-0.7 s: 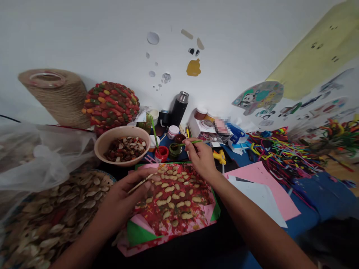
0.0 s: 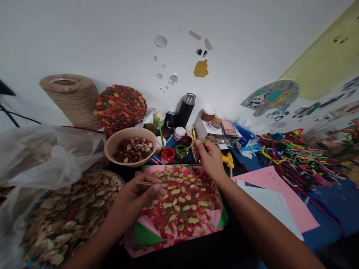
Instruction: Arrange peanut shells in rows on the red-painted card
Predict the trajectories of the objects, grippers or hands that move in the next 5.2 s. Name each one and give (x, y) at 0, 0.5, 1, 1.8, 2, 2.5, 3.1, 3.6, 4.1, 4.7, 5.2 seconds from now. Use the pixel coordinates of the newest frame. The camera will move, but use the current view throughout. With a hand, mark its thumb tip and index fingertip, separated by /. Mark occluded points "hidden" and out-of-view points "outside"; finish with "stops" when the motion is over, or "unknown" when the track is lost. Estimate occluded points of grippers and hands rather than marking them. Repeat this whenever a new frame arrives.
wooden stick: (150, 184) (157, 189) (156, 187) (153, 183) (155, 183) (161, 185) (176, 169) (174, 168) (176, 170) stops
green paintbrush: (196, 144) (201, 143) (204, 142) (206, 144) (207, 145) (212, 163) (227, 171) (218, 169) (215, 168) (220, 168) (216, 168)
left hand: (165, 184)/(159, 187) (163, 183)/(159, 194) (163, 183)/(159, 193) (160, 179)/(156, 186) (158, 178)/(156, 183) (168, 183)/(166, 183) (181, 169)/(179, 169) (178, 169)/(178, 169) (179, 171)/(180, 172) stops
right hand: (195, 141)/(192, 148) (200, 136)/(196, 143) (207, 134)/(202, 141) (210, 137)/(204, 143) (214, 138)/(208, 144) (229, 152)/(218, 161) (231, 166)/(220, 173) (220, 163)/(212, 171) (218, 161)/(211, 169) (220, 162)/(213, 171) (213, 164)/(207, 170)

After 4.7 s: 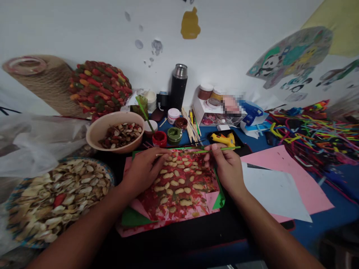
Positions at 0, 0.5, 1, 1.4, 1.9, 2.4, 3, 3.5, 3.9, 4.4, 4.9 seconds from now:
green paintbrush: (215, 150) (211, 150) (208, 147) (203, 146) (208, 150) (208, 150) (207, 150) stops
right hand: (212, 143)/(206, 153) (205, 145)/(201, 153) (206, 141)/(201, 150) (204, 140)/(199, 148) (206, 144)/(202, 153) (206, 144)/(202, 153) stops

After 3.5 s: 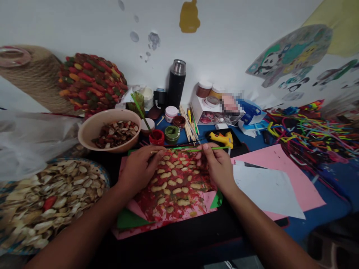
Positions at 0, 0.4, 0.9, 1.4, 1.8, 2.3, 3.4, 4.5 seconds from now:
right hand: (203, 144)/(198, 151) (202, 145)/(198, 153) (204, 144)/(199, 151) (203, 146)/(197, 153) (200, 146)/(194, 154) (200, 146)/(195, 154) (194, 151)/(188, 158) (200, 148)/(193, 154)

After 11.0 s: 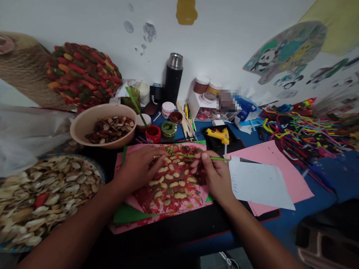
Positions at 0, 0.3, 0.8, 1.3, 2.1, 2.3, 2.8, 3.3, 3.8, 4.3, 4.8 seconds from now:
wooden stick: (161, 156) (161, 156) (161, 157) (158, 153) (159, 154) (160, 154) (161, 153) (160, 153) (160, 154) (157, 153) (151, 151)
left hand: (164, 157)/(167, 157) (164, 157)/(167, 156) (164, 158)/(167, 156) (162, 153)/(165, 153) (163, 154)/(166, 154) (164, 154)/(167, 154) (164, 154)/(167, 154) (164, 154)/(168, 154) (164, 154)/(167, 154) (161, 153)/(164, 153) (157, 151)/(159, 151)

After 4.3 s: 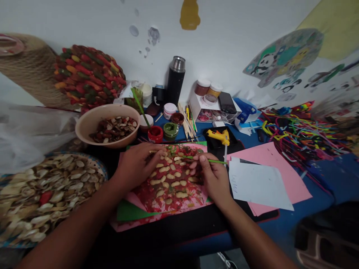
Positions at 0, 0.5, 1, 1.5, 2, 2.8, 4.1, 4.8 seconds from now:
green paintbrush: (202, 160) (202, 157) (198, 158) (193, 158) (194, 157) (197, 161) stops
right hand: (199, 155)/(192, 162) (198, 152)/(192, 159) (193, 153)/(187, 161) (192, 153)/(186, 161) (190, 153)/(184, 160) (192, 156)/(185, 164) (192, 156)/(186, 162) (195, 155)/(188, 161)

